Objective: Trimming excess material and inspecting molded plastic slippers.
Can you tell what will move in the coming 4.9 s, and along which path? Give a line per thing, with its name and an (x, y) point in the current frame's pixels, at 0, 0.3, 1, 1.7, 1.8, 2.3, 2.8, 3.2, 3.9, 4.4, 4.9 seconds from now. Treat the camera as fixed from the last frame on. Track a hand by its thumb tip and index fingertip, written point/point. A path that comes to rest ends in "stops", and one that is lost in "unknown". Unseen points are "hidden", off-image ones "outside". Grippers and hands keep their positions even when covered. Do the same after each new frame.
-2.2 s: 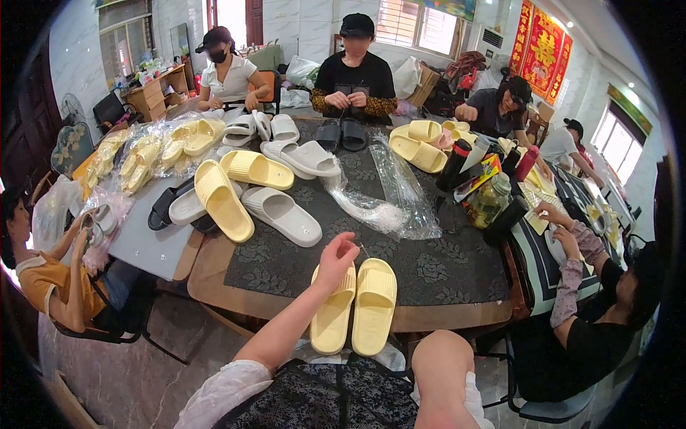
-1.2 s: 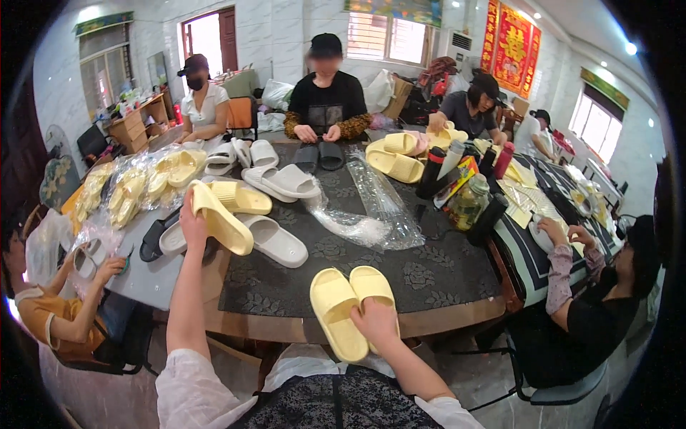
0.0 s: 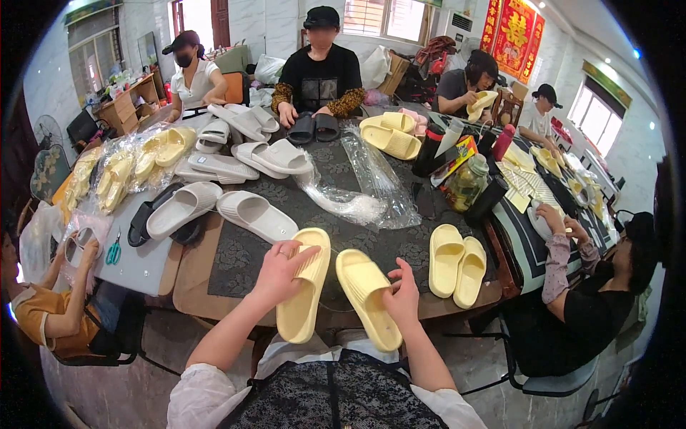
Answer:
yellow slipper: (303, 285) (308, 296) stops
light gray slipper: (183, 209) (183, 209) (183, 209) (183, 209) (183, 209) (183, 209) (183, 209) (183, 209) (183, 209) (183, 209) (199, 220)
light gray slipper: (257, 217) (257, 217) (257, 217) (257, 217) (257, 217) (257, 217) (257, 217) (257, 217) (257, 217) (257, 217) (232, 233)
left hand: (298, 276)/(316, 249) (321, 289)/(322, 256) (341, 252)/(342, 249) (332, 231)/(333, 229) (331, 230)/(331, 228) (335, 236)/(335, 232) (337, 237)/(336, 235) (338, 237)/(337, 235) (311, 223)/(306, 215) (236, 221)/(207, 192) (220, 214)/(219, 200)
right hand: (386, 289)/(399, 262) (379, 291)/(384, 270) (378, 294)/(381, 271) (347, 236)/(347, 233) (346, 236)/(347, 230) (346, 237)/(346, 237) (346, 238)/(346, 237) (346, 239)/(347, 239) (348, 236)/(348, 236) (348, 237)/(348, 237) (337, 267)/(348, 273)

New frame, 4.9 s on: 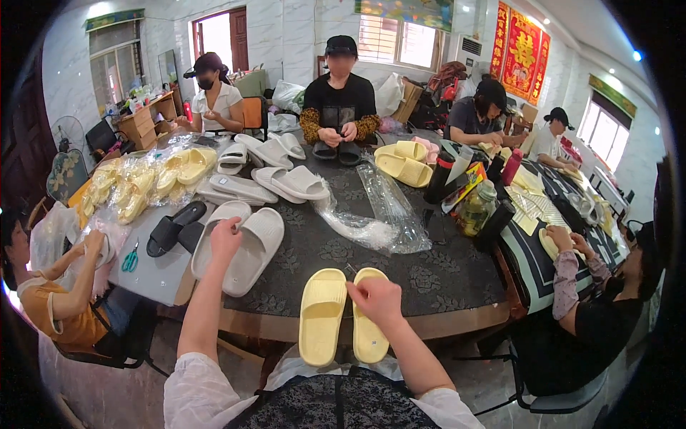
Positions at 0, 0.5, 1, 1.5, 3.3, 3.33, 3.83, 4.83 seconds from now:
yellow slipper: (322, 316) (327, 324) (447, 311) (463, 292) stops
yellow slipper: (370, 316) (367, 307) (475, 296) (490, 287) stops
light gray slipper: (218, 238) (276, 272) (298, 292) (323, 305) (326, 316) stops
light gray slipper: (252, 251) (314, 287) (338, 305) (364, 320) stops
left hand: (239, 234)/(238, 221) (297, 267)/(296, 255) (322, 289)/(320, 277) (335, 275)/(330, 262) (349, 262)/(349, 260) stops
right hand: (349, 286)/(359, 292) (339, 307)/(356, 303) (468, 297)/(472, 298) (417, 284)/(423, 275) (358, 259)/(359, 261) (359, 259)/(360, 261) (366, 256)/(366, 258) (367, 257)/(368, 258)

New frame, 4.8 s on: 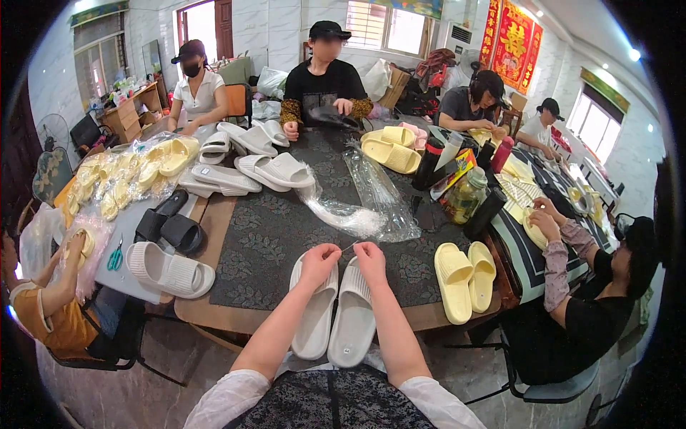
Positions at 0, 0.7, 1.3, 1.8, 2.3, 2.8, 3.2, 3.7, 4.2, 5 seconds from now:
left hand: (338, 253)/(337, 252) (338, 254)/(337, 253) (336, 253)/(336, 251) (337, 253)/(336, 251) (336, 254)/(335, 253) (336, 254)/(335, 253) (335, 252)/(335, 251) (333, 252)/(332, 251) (300, 264)/(289, 246) (192, 270)/(167, 256)
right hand: (354, 247)/(355, 248) (352, 246)/(353, 248) (347, 250)/(347, 251) (351, 245)/(351, 245) (346, 249)/(347, 249) (345, 249)/(346, 250) (354, 242)/(358, 241) (333, 312)/(353, 311) (325, 300)/(339, 305) (332, 300)/(345, 303)

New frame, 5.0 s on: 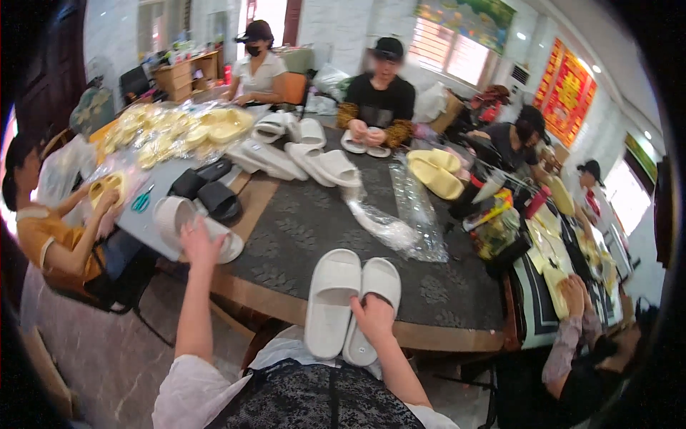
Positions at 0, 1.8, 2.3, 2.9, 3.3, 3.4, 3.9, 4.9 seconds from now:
light gray slipper: (331, 304) (467, 307) stops
light gray slipper: (373, 310) (495, 315) stops
light gray slipper: (188, 225) (328, 274) (286, 260) (339, 298) stops
light gray slipper: (215, 240) (367, 311) (392, 310) (384, 302) stops
thin clear plastic tie: hidden hidden hidden hidden hidden (407, 247) (449, 260) (357, 309)
left hand: (221, 237)/(199, 217) (332, 275)/(319, 250) (280, 251)/(260, 229) (345, 284)/(348, 263) (341, 282)/(349, 262) (340, 283)/(348, 263) (340, 283)/(346, 263) (346, 301)/(348, 302)
right hand: (353, 299)/(363, 306) (333, 318)/(345, 309) (382, 322)/(389, 312) (386, 292)/(382, 276) (416, 251)/(419, 248) (410, 250)/(414, 248) (461, 267)/(457, 264) (360, 314)/(368, 298)

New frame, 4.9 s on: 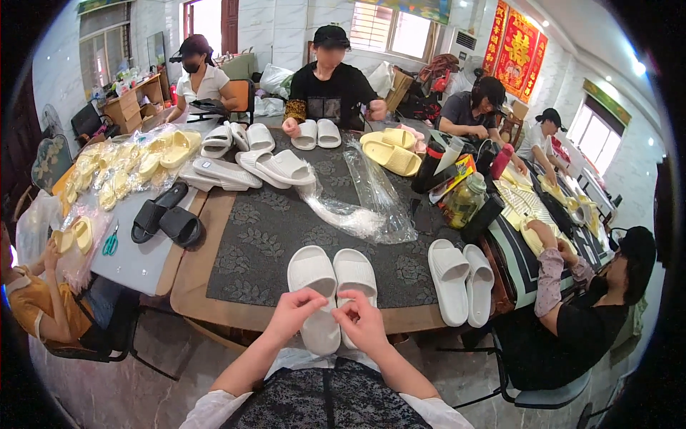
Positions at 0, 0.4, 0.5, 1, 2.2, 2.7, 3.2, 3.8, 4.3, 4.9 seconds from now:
thin clear plastic tie: (334, 307) hidden hidden hidden hidden (387, 285) (349, 281) hidden hidden (337, 248)
left hand: (321, 302)/(324, 302) (306, 287)/(302, 282) (299, 277)/(294, 270) (293, 261)/(304, 255) (325, 240)/(328, 238) (330, 244)/(328, 229) (341, 252)/(344, 256) (350, 270)/(352, 276) (350, 270)/(354, 273) (332, 248)/(338, 248)
right hand: (338, 312)/(343, 294) (343, 334)/(349, 334) (342, 328)/(348, 330) (318, 288)/(324, 290) (372, 324)/(365, 319) (383, 299)/(376, 296) (355, 287)/(349, 289) (347, 295)/(347, 297) (354, 302)/(347, 298) (341, 256)/(344, 250)

